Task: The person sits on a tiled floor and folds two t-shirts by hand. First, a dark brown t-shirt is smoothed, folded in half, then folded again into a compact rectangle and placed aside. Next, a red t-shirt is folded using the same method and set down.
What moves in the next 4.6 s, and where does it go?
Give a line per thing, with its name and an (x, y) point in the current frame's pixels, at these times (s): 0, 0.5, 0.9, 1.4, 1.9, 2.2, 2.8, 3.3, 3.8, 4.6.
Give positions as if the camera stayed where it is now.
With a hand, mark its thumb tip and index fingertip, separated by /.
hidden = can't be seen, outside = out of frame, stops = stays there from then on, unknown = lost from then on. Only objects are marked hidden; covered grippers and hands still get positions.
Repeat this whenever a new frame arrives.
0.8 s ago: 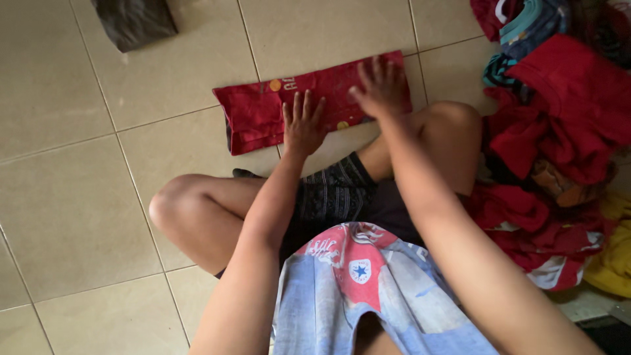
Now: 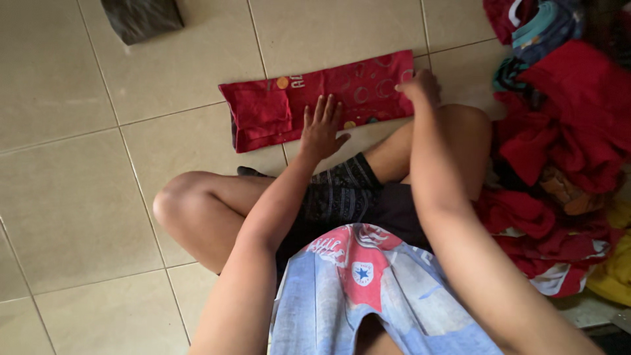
red printed t-shirt: (319, 100) (346, 89) (294, 99) (290, 104) (291, 104) (293, 103) (293, 103) (293, 103) (297, 103) (286, 114)
left hand: (350, 136)/(339, 101) (343, 107)/(337, 93) (280, 74)/(291, 68) (260, 108)/(257, 88) (257, 96)/(247, 87) (268, 102)/(259, 74) (301, 116)/(262, 78) (262, 100)/(231, 93) (262, 117)/(255, 118) (204, 88)/(225, 94)
right hand: (396, 89)/(415, 78) (418, 57)/(421, 46) (304, 92)/(302, 75) (316, 120)/(320, 86) (312, 124)/(317, 90) (317, 105)/(321, 75) (311, 101)/(314, 73) (297, 117)/(302, 82) (278, 151)/(276, 117) (302, 86)/(297, 79)

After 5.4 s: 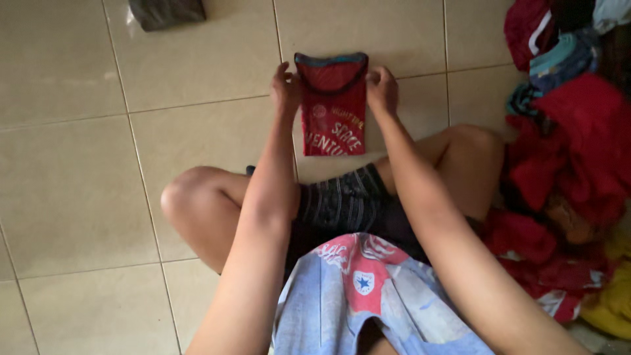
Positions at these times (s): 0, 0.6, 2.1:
red printed t-shirt: (332, 106) (331, 99) outside
left hand: (296, 73)/(289, 64) (314, 97)/(299, 90) (284, 42)/(270, 23)
right hand: (368, 74)/(373, 71) (350, 103)/(362, 89) outside

